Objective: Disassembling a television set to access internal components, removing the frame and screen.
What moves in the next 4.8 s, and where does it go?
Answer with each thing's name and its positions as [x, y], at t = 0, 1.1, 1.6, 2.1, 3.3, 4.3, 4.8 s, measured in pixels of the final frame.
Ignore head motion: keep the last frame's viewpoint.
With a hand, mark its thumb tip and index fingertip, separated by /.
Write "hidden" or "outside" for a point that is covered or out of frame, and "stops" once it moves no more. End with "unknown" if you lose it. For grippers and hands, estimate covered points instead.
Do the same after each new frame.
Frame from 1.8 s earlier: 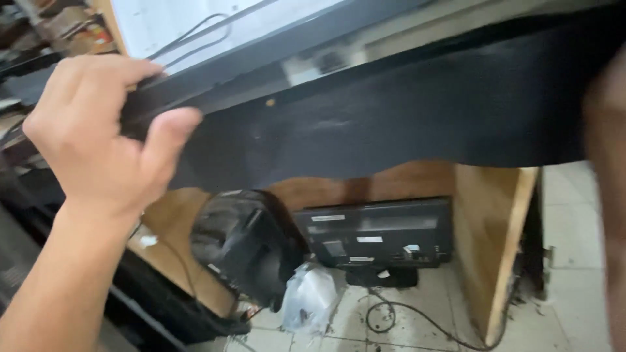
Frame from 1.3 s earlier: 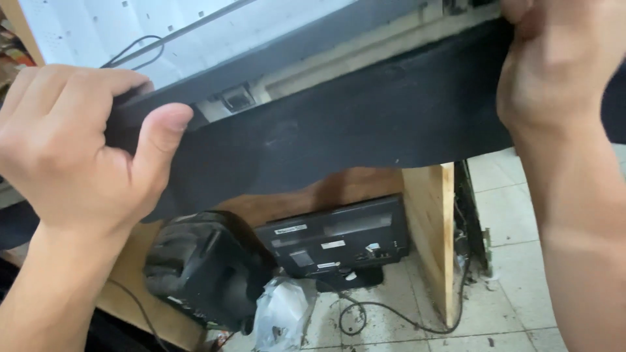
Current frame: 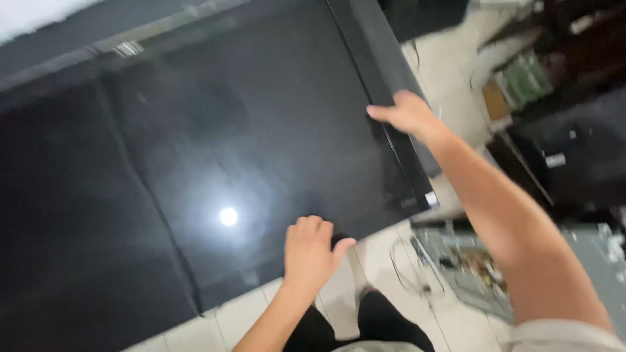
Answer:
large black Sony television: [196, 166] outside stops
glossy black TV bezel frame: [391, 108] outside outside outside [22, 202] [6, 211] outside
thin black cable: [152, 196] [94, 206] outside outside hidden hidden hidden
left hand: [348, 236]/[323, 232] [17, 79]/[10, 90] outside outside outside [1, 328]/[17, 337] [21, 351]/outside
right hand: [369, 112]/[398, 100] [324, 32]/[327, 25] unknown

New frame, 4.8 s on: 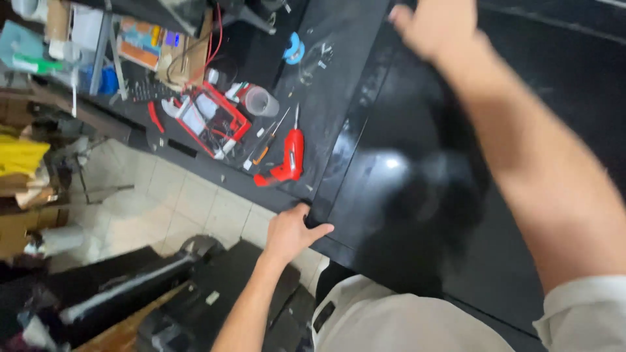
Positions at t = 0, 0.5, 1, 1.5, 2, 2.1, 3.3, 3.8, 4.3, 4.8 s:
glossy black TV bezel frame: [354, 117] [358, 109] [358, 104] [354, 111] [354, 106] [353, 106] [356, 107] [353, 120] [353, 134] [351, 151]
left hand: [329, 229]/[308, 219] [351, 169]/[329, 156] [348, 174]/[324, 161] [346, 180]/[320, 161] [343, 181]/[319, 162] [342, 181]/[319, 162] [342, 180]/[317, 158] [345, 182]/[322, 165] [310, 219]/[309, 219] [312, 216]/[303, 231]
right hand: [391, 28]/[403, 10] [351, 173]/[355, 158] [343, 173]/[352, 156] [341, 178]/[351, 151] [341, 180]/[350, 148] [342, 179]/[350, 148] [346, 172]/[351, 146] [337, 171]/[350, 146] [345, 184]/[359, 162] [347, 182]/[358, 154]

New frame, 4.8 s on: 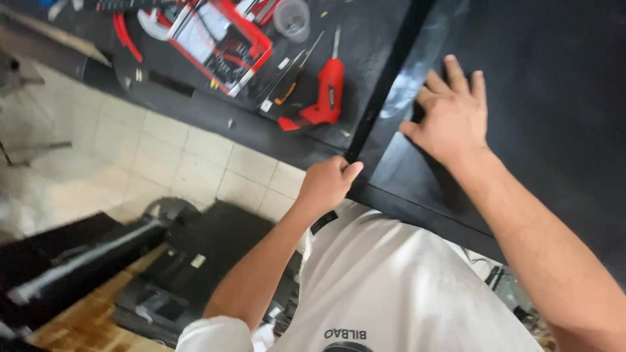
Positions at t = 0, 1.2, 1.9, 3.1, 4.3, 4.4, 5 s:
glossy black TV bezel frame: [406, 88] [401, 101] [379, 124] [398, 102] [393, 95] stops
left hand: [358, 164]/[343, 182] [343, 187]/[357, 169] [353, 191]/[354, 196] [373, 184]/[367, 192] [406, 205]/[394, 220] [403, 202]/[395, 217] [380, 191]/[378, 201]
right hand: [401, 124]/[415, 91] [401, 122]/[416, 92] [413, 129]/[444, 113] [396, 139]/[416, 90] [392, 138]/[414, 103] [391, 139]/[412, 101] [390, 136]/[414, 94]

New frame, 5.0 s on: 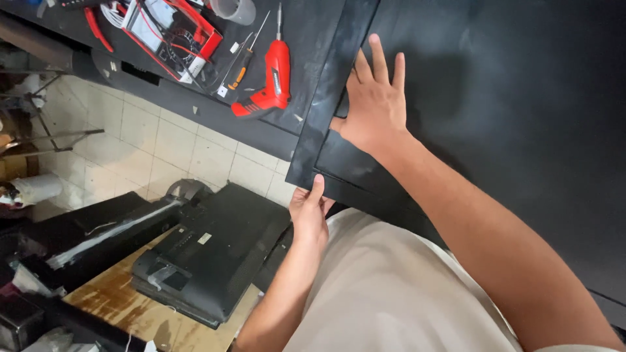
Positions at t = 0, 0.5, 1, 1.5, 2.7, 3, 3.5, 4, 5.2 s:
glossy black TV bezel frame: [331, 78] [332, 79] [332, 80] [333, 79] [330, 85] [334, 88] [331, 92] [337, 81] [343, 75]
left hand: [319, 176]/[318, 187] [318, 180]/[317, 194] [317, 181]/[317, 192] [316, 182]/[314, 196] [317, 188]/[309, 209] [318, 190]/[313, 206] [315, 195]/[307, 217] [316, 189]/[317, 191] [362, 207]/[362, 195]
right hand: [328, 121]/[353, 76] [328, 120]/[356, 86] [329, 124]/[355, 86] [330, 122]/[355, 86] [329, 123]/[351, 68] [333, 125]/[353, 74] [334, 124]/[355, 83] [361, 168]/[371, 172] [355, 192]/[374, 207]

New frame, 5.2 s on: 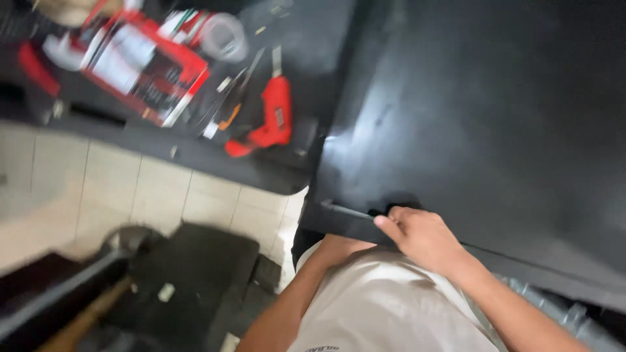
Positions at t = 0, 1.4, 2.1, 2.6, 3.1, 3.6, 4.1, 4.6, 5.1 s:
glossy black TV bezel frame: [347, 108] [358, 111] [348, 108] [357, 124] [342, 122] [348, 103] [347, 90] [348, 102] [332, 146]
orange and black screwdriver: [235, 103] [235, 103] [235, 103] [235, 103] [235, 103] [235, 103] [234, 113] [247, 160] [372, 255]
left hand: [386, 235]/[375, 222] [377, 224]/[376, 211] [376, 216]/[367, 223] [375, 217]/[371, 217] [374, 210]/[373, 204] [363, 218]/[357, 213] [230, 139]/[225, 130] [250, 172]/[245, 169] [381, 257]/[379, 253]
right hand: [376, 221]/[393, 232] [401, 186]/[416, 196] [377, 218]/[401, 222] [392, 223]/[410, 227] [384, 235]/[393, 223] [379, 209]/[400, 225] [375, 206]/[408, 229] [380, 196]/[404, 231] [376, 202]/[401, 225]

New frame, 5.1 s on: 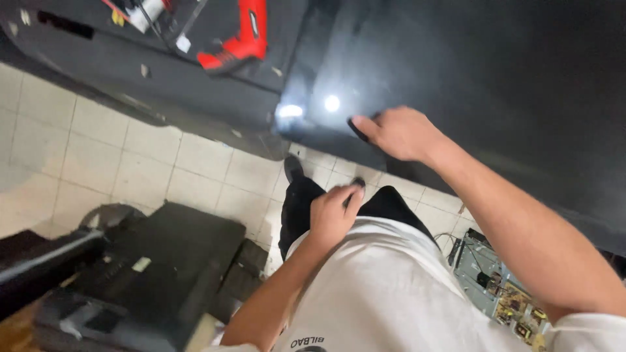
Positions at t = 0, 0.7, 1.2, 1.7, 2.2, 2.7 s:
glossy black TV bezel frame: [308, 54] [304, 113] [460, 149] [494, 84] [437, 165] [435, 164]
orange and black screwdriver: [352, 191] [359, 199] [396, 193] hidden hidden hidden
left hand: [361, 190]/[360, 189] [367, 187]/[360, 206] [391, 197]/[391, 199] [409, 175]/[415, 175] [412, 171]/[408, 181] [411, 176]/[417, 190]
right hand: [355, 118]/[382, 150] [348, 119]/[392, 144] [394, 71]/[424, 91] [437, 3]/[446, 12] [371, 131]/[378, 134] [379, 133]/[408, 122]

